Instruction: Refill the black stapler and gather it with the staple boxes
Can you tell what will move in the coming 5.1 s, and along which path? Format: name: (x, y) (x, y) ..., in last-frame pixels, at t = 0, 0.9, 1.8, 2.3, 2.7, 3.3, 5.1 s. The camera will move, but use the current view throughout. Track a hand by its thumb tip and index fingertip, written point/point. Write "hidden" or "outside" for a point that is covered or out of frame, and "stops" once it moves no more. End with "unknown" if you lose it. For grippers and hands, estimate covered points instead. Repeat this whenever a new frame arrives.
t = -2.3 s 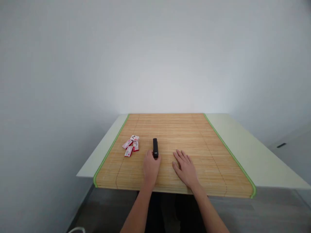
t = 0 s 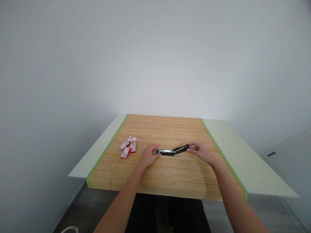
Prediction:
red and white staple box: (133, 147) (134, 146) (169, 170) (170, 169) (168, 169) (166, 169) (166, 167)
left hand: (161, 155)/(161, 145) (139, 148)/(134, 145) (168, 175)/(169, 167) (166, 174)/(165, 166) (159, 173)/(159, 166) (158, 173)/(158, 165) (165, 174)/(164, 164)

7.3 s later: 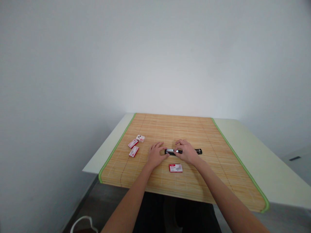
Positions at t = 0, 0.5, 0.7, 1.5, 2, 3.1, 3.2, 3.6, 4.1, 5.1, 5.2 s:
black stapler: (182, 152) (182, 151) (183, 152) (175, 153) (177, 154) (183, 162) stops
red and white staple box: (176, 168) (176, 168) (176, 168) (176, 168) (176, 168) (170, 166) (170, 165) (175, 168) stops
red and white staple box: (134, 151) (134, 151) (134, 151) (134, 151) (134, 151) (134, 151) (134, 151) (134, 151) (134, 151) (140, 156) (141, 157)
left hand: (169, 155)/(168, 149) (169, 155)/(168, 150) (169, 156)/(168, 151) (171, 158)/(169, 153) (171, 158)/(169, 151) (173, 178)/(168, 160) (171, 176)/(169, 159) (174, 178)/(173, 162) (175, 178)/(174, 162) (141, 158)/(139, 149) (144, 162)/(140, 151)
right hand: (176, 152)/(175, 153) (182, 153)/(179, 147) (198, 156)/(198, 145) (178, 154)/(174, 148) (179, 157)/(177, 153) (187, 167)/(187, 159) (186, 167)/(186, 160) (183, 168)/(182, 163) (184, 169)/(181, 163) (188, 165)/(185, 161) (188, 165)/(185, 161)

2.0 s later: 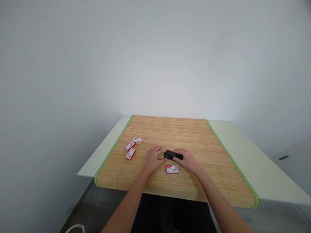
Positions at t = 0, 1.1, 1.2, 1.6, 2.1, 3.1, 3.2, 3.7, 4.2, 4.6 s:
black stapler: (173, 155) (179, 163) stops
red and white staple box: (131, 153) (131, 153) (131, 153) (131, 153) (131, 153) (137, 158) (138, 159) (172, 166) (173, 168) (173, 171)
left hand: (167, 160)/(166, 153) (169, 179)/(165, 161) (167, 178)/(166, 160) (171, 179)/(170, 163) (171, 178)/(171, 163) (138, 160)/(136, 151) (141, 164)/(137, 153) (172, 175)/(173, 160) (175, 177)/(175, 162) (158, 160)/(154, 147)
right hand: (176, 158)/(173, 155) (182, 168)/(183, 160) (182, 168)/(182, 161) (179, 169)/(178, 164) (180, 170)/(178, 164) (184, 166)/(181, 162) (184, 166)/(181, 162) (182, 167)/(180, 162) (181, 168)/(180, 162) (184, 167)/(182, 160)

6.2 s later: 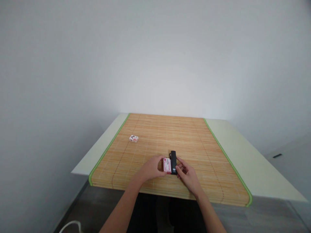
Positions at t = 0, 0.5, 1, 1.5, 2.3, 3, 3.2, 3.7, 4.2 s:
small white printed staple box: (134, 138) (134, 138) (134, 138) (134, 138) (161, 152) (165, 154) stops
left hand: (166, 174)/(168, 159) (168, 176)/(168, 156) (168, 177)/(165, 155) (137, 140)/(131, 134) (162, 156)/(162, 147) unknown
right hand: (177, 166)/(176, 157) (177, 167)/(176, 158) (177, 167)/(176, 158) (178, 166)/(177, 157) (176, 167)/(176, 157) (176, 167)/(175, 157) (173, 174)/(179, 156) (168, 174)/(175, 155) (168, 173)/(174, 155)

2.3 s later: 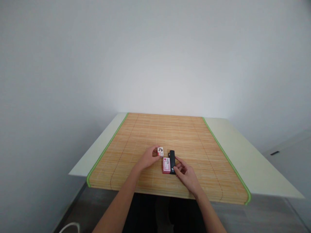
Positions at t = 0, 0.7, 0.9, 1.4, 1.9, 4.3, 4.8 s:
black stapler: (173, 162) (173, 162) (172, 162) (173, 162) (173, 162) (211, 163) (211, 163)
red and white staple box: (166, 170) hidden hidden hidden hidden (207, 170) (206, 169)
red and white staple box: (167, 164) (166, 165) (166, 165) (168, 165) (168, 164) (207, 167) (207, 166)
small white printed staple box: (160, 151) (165, 154) (166, 154) (167, 154) (167, 154) (202, 155) (201, 155)
right hand: (175, 167)/(175, 157) (175, 167)/(175, 157) (172, 173)/(178, 156) (168, 174)/(174, 154) (168, 173)/(174, 154) (206, 175)/(210, 158) (207, 174)/(208, 158)

